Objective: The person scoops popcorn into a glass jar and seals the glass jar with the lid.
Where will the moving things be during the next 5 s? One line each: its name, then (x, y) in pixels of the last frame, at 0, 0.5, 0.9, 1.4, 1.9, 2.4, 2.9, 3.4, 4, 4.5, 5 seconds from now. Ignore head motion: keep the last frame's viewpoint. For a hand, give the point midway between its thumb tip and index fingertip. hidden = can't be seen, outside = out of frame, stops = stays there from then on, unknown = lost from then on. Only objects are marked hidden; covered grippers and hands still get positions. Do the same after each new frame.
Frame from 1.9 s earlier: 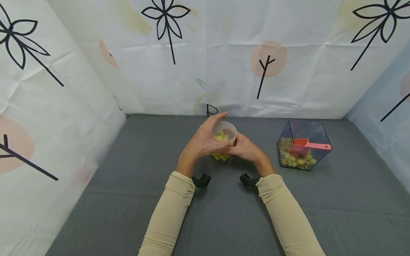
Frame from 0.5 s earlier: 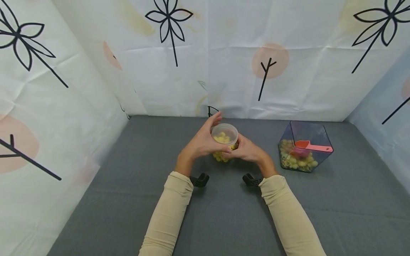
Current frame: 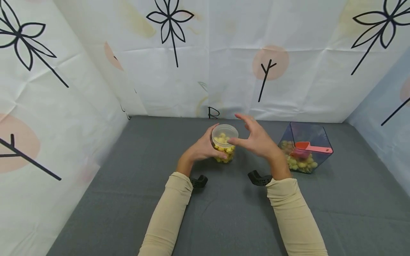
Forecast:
left hand: (223, 139) (229, 146) stops
right hand: (230, 127) (216, 135) (215, 136) (214, 136) (217, 137) stops

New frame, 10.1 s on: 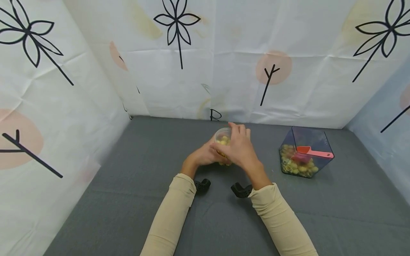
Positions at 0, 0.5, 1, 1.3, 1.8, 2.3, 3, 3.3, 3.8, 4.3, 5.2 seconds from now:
right hand: (219, 133) (222, 135) (224, 133) (223, 133) (225, 131) (228, 131) (226, 135) (223, 133) stops

